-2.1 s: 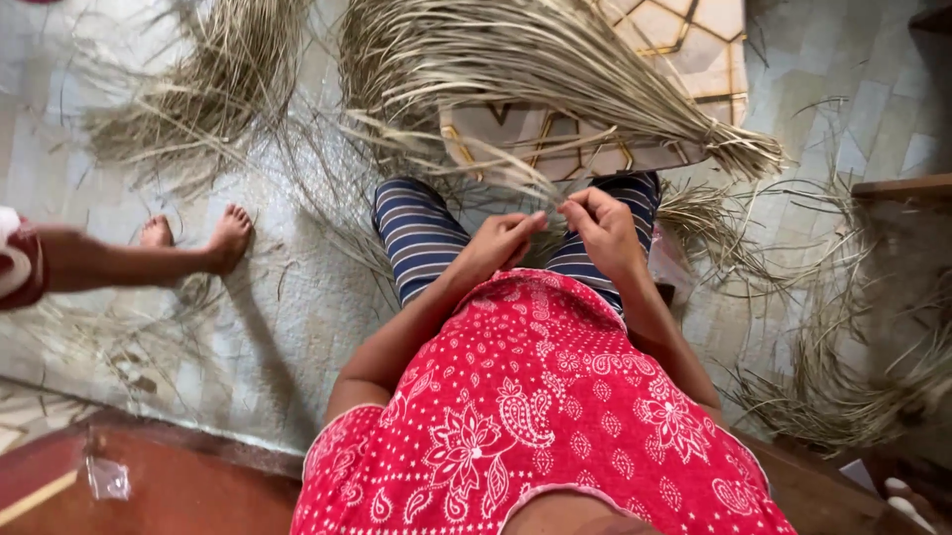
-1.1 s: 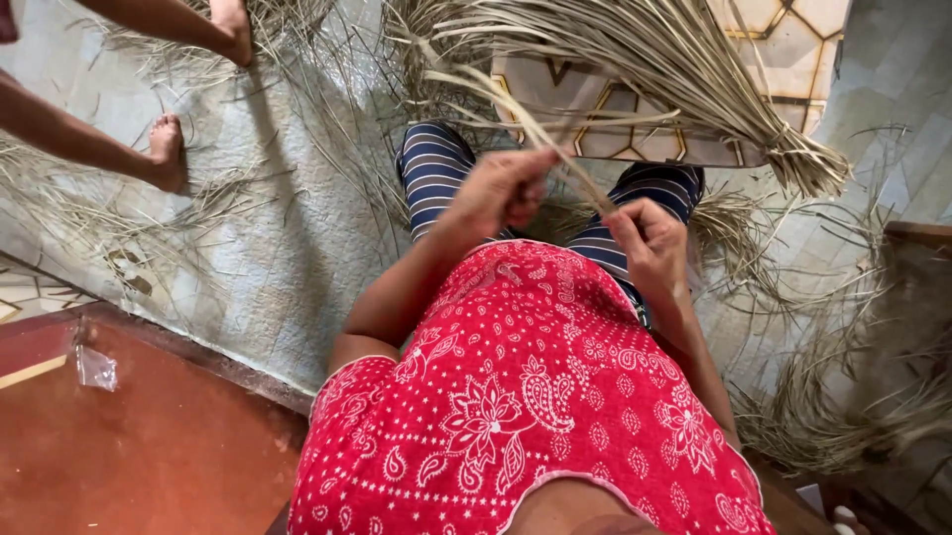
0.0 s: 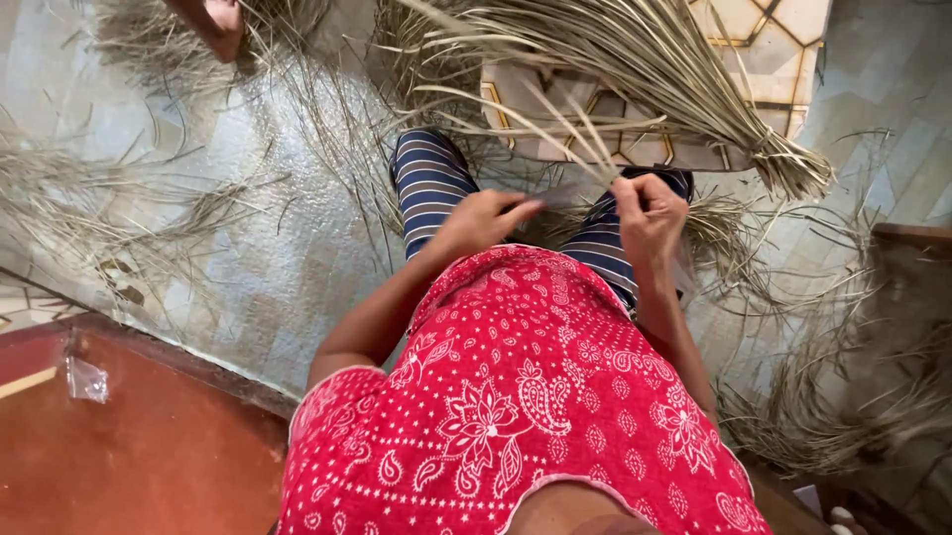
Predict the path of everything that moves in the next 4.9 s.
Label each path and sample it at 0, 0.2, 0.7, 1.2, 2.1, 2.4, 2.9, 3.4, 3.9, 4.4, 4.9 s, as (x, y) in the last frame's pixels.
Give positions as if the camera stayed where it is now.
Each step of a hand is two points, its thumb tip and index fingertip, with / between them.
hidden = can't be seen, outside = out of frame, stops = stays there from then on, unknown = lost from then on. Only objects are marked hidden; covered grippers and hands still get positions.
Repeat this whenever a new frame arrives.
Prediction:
small bunch of dried leaf strips: (553, 122) (555, 123) (469, 148) (454, 131) (506, 138) (502, 136) (460, 161) (483, 162) (503, 158) (478, 150) (491, 159)
dark-handled knife: (544, 199) (501, 184) hidden hidden hidden (522, 198) (554, 189) (449, 123) (308, 35) (559, 178) (527, 185)
left hand: (538, 208)/(532, 226) (493, 208)/(485, 198) (536, 197)/(538, 216) (500, 180)/(499, 212) (437, 224)/(425, 241) (505, 218)/(489, 220) (545, 210)/(524, 215) (528, 187)/(525, 218) (299, 53)/(337, 93) (556, 199)/(542, 195) (524, 178)/(536, 176)
right hand: (618, 180)/(614, 202) (616, 184)/(613, 202) (544, 207)/(546, 219) (558, 225)/(556, 235) (614, 204)/(612, 195) (591, 193)/(591, 186) (555, 211)/(554, 203) (566, 223)/(565, 217) (650, 231)/(648, 225) (563, 204)/(560, 199) (574, 228)/(575, 220)

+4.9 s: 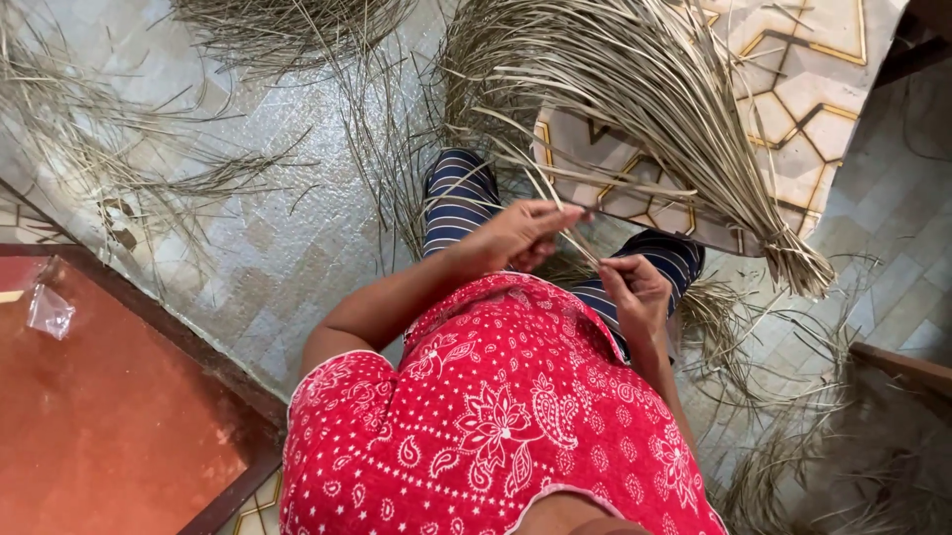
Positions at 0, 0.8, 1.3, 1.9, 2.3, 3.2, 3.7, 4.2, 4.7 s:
small bunch of dried leaf strips: (543, 186) (546, 219) (534, 188) (543, 189) (538, 182) (532, 197) (531, 205) (536, 179) (554, 146)
left hand: (575, 210)/(583, 211) (476, 176)/(466, 175) (569, 268)/(556, 266) (569, 247)/(573, 259) (571, 251)/(569, 269) (567, 254)/(561, 269) (573, 258)/(569, 272) (481, 128)/(479, 149) (359, 89)/(394, 53)
right hand: (600, 268)/(602, 261) (634, 286)/(627, 289) (584, 266)/(578, 257) (597, 252)/(595, 253) (589, 252)/(587, 253) (575, 258)/(576, 257) (583, 267)/(577, 275) (639, 306)/(634, 307) (630, 265)/(622, 270)

